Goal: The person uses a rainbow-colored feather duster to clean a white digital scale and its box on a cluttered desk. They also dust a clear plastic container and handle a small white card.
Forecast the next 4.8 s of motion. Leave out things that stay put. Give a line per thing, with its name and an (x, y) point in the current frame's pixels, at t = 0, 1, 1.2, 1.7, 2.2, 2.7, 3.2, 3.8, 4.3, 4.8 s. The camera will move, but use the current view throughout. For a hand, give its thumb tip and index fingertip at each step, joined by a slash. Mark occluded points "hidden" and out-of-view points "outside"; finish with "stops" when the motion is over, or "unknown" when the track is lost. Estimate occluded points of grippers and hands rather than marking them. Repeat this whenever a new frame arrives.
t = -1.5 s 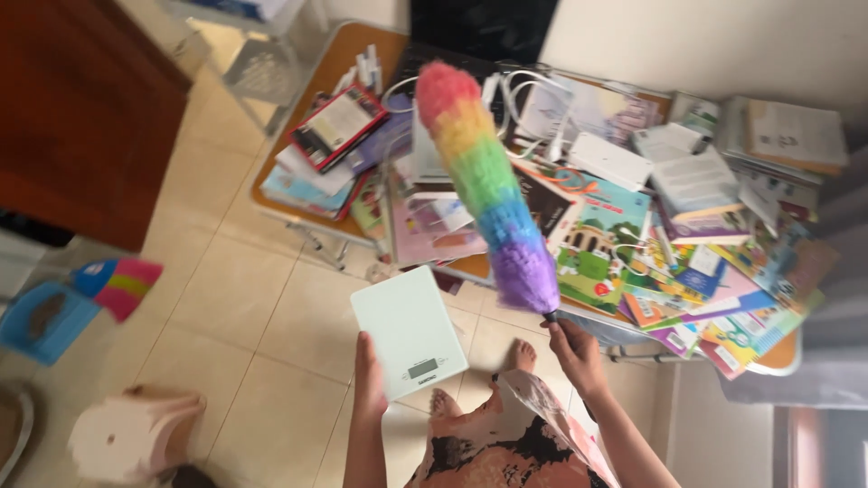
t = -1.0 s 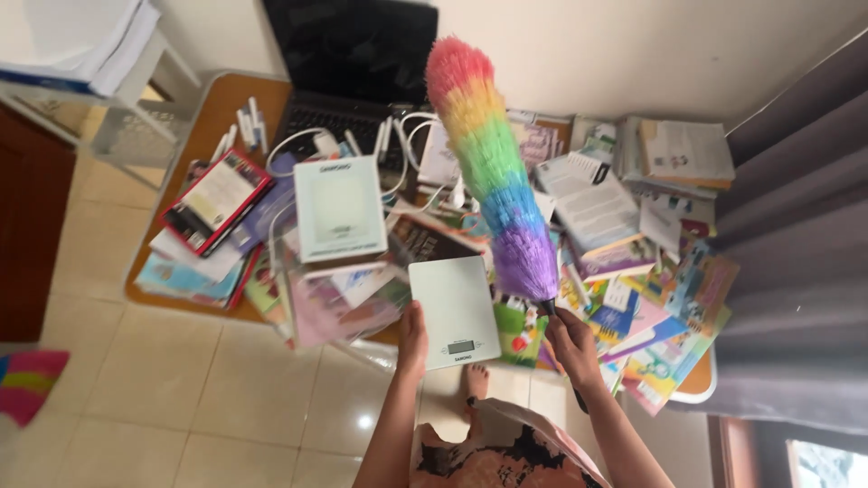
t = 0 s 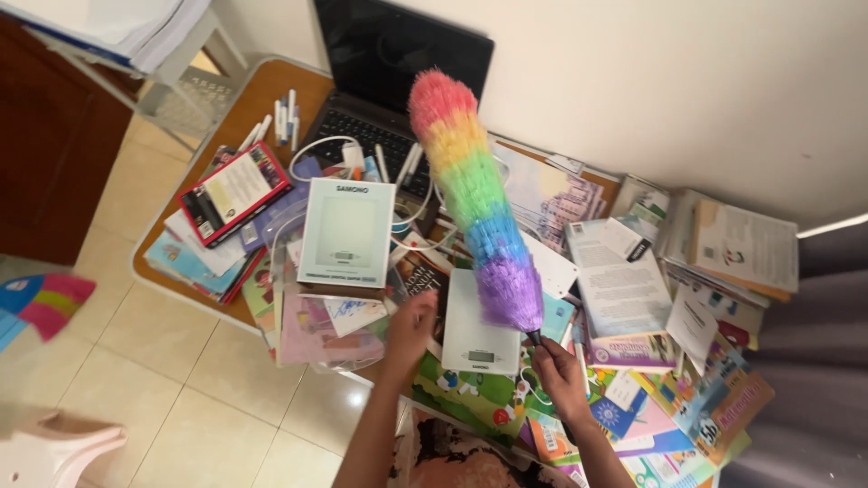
rainbow feather duster: (477, 206) (373, 221) (226, 328) (161, 394) (181, 418) (178, 406) (163, 411) (103, 485) (212, 351) (308, 219)
white Samono scale box: (347, 235) (300, 256) (245, 323) (142, 464) outside (120, 487) outside outside (129, 474) (230, 368)
left hand: (430, 302)/(433, 294) (253, 297)/(256, 289) (197, 379)/(201, 358) outside outside outside outside outside outside (194, 447)/(224, 424)
right hand: (537, 349)/(521, 345) (465, 361)/(454, 350) (386, 412)/(384, 403) (285, 468)/(289, 462) outside/(299, 484) (299, 481)/(301, 472) (288, 487)/(292, 475) outside (319, 464)/(321, 453) (398, 327)/(400, 324)

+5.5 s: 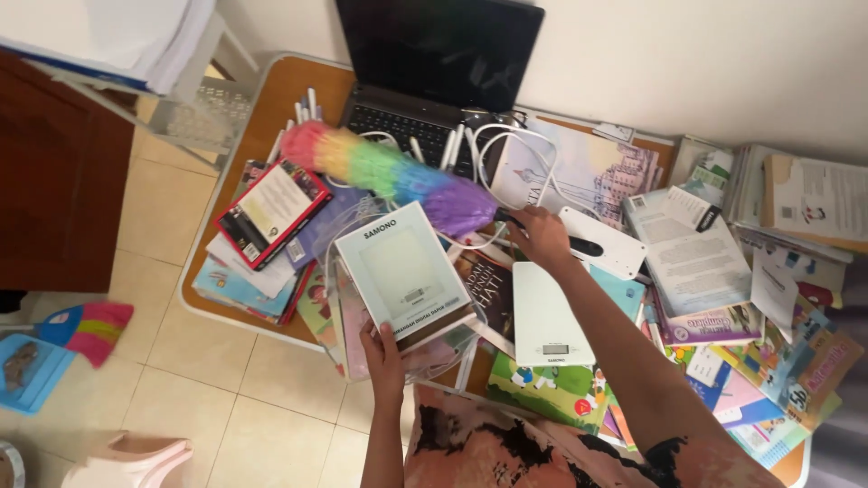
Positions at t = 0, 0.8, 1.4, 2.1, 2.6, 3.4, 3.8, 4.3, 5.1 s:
white digital scale: (549, 316) (551, 310) (544, 307) (526, 337) (444, 383) (448, 379) (446, 385) (440, 376) (451, 361)
left hand: (381, 328)/(376, 317) (422, 332)/(368, 305) (405, 344)/(362, 309) (397, 336)/(362, 317) (394, 337)/(364, 316) (394, 331)/(358, 316) (381, 335)/(366, 327) (382, 338)/(383, 325) (377, 340)/(384, 327)
right hand: (507, 223)/(508, 212) (589, 338)/(594, 326) (585, 334)/(584, 324) (573, 354)/(557, 343) (494, 369)/(478, 363) (493, 369)/(481, 364) (492, 371)/(482, 369) (485, 363)/(476, 362) (497, 357)/(488, 358)

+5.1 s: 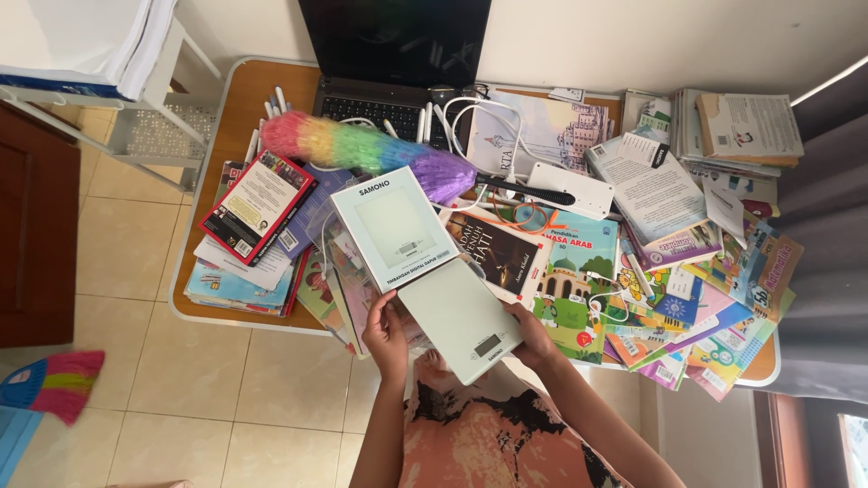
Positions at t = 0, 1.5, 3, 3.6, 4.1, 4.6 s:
white Samono scale box: (392, 229) (417, 231) (435, 249) (444, 257) (451, 260) (452, 267)
left hand: (388, 308)/(393, 294) (390, 290)/(390, 283) (399, 302)/(402, 290) (405, 297)/(407, 287) (409, 293)/(394, 273) (415, 306)/(396, 282)
right hand: (503, 306)/(494, 311) (507, 327)/(503, 274) (503, 300)/(511, 279) (522, 287)/(514, 278) (515, 324)/(508, 298) (510, 328)/(511, 307)

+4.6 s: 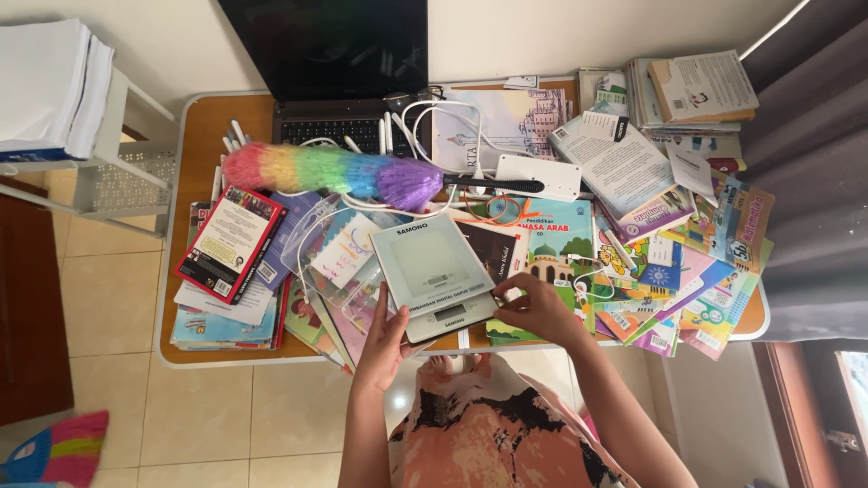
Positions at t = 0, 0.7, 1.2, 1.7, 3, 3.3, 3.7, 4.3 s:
white Samono scale box: (431, 266) (428, 266) (427, 267) (505, 267) (543, 258) stops
white Samono manual booklet: (692, 171) (692, 171) (692, 171) (692, 171) (718, 156) (709, 150) (635, 157) (620, 171)
small white card with black header: (605, 127) (605, 127) (605, 127) (605, 127) (605, 127) (605, 127) (605, 127) (622, 135)
left hand: (401, 309)/(380, 289) (401, 314)/(378, 286) (402, 314)/(378, 283) (469, 318)/(455, 277) (640, 209)/(629, 201) (664, 183)/(630, 183) (590, 203)/(570, 199) (569, 217)/(556, 212)
right hand: (497, 316)/(495, 295) (480, 325)/(479, 285) (474, 309)/(478, 279) (546, 305)/(536, 286) (700, 199)/(702, 206) (679, 214)/(676, 208) (642, 158)/(640, 157) (642, 136)/(639, 128)

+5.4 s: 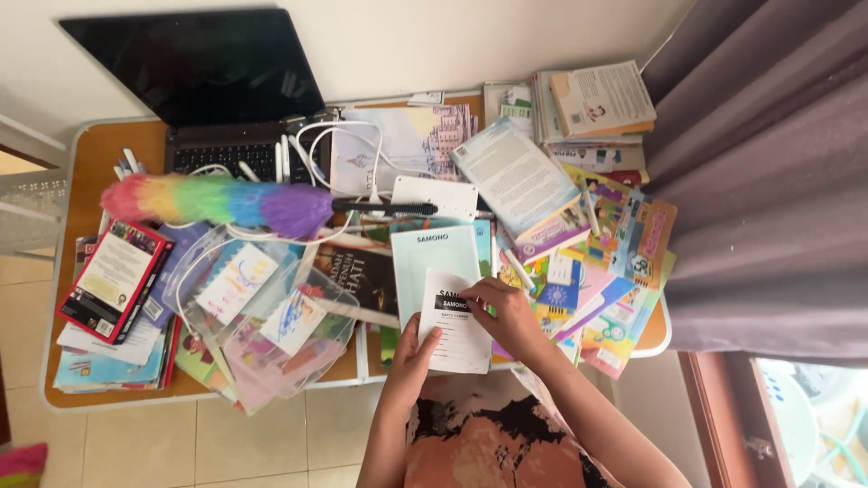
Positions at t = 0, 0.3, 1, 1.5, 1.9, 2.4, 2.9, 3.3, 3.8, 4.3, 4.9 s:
white Samono manual booklet: (456, 321) (428, 365) (448, 401) (453, 405) (440, 398) (441, 392) (441, 387) (437, 391) (437, 392) (437, 388) (425, 379)
small white card with black header: (452, 327) (433, 356) (457, 391) (461, 391) (449, 383) (451, 374) (446, 368) (440, 370) (441, 371) (441, 366) (430, 357)
left hand: (438, 328)/(423, 308) (419, 358)/(422, 331) (448, 380)/(435, 358) (448, 383)/(442, 368) (431, 367)/(427, 363) (429, 360)/(432, 358) (429, 360)/(431, 362) (428, 361)/(429, 363) (427, 360)/(430, 362) (424, 351)/(429, 356) (408, 352)/(418, 358)
right hand: (468, 301)/(461, 295) (458, 330)/(465, 302) (471, 358)/(472, 355) (470, 361)/(470, 367) (457, 354)/(457, 361) (461, 344)/(463, 348) (461, 346)/(472, 353) (465, 366)/(454, 348) (464, 365)/(456, 345) (442, 402)/(445, 372) (452, 362)/(441, 352)

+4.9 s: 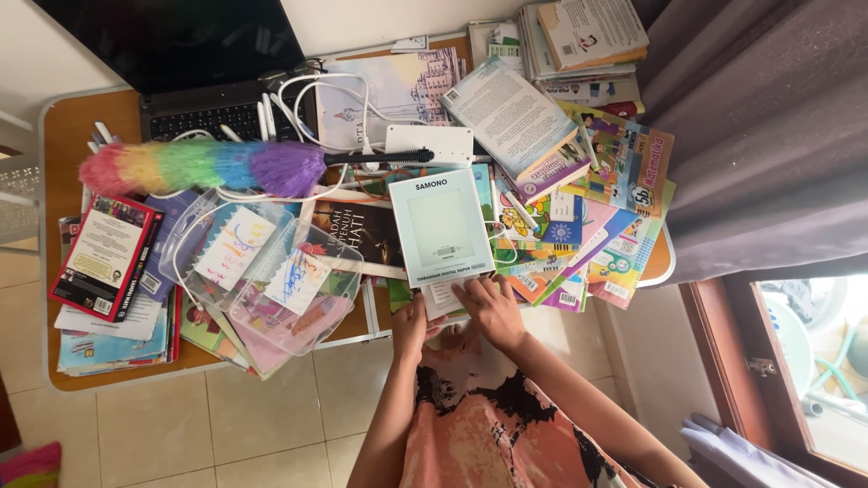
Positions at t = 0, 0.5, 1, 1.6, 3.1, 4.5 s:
left hand: (420, 292)/(430, 300) (421, 304)/(430, 307) (421, 306)/(434, 307) (421, 307)/(434, 309) (415, 288)/(402, 268) (420, 289)/(407, 290)
right hand: (466, 295)/(454, 287) (460, 295)/(458, 296) (445, 286)/(452, 285) (441, 283)/(450, 270) (491, 273)/(493, 259) (489, 272)/(498, 267)

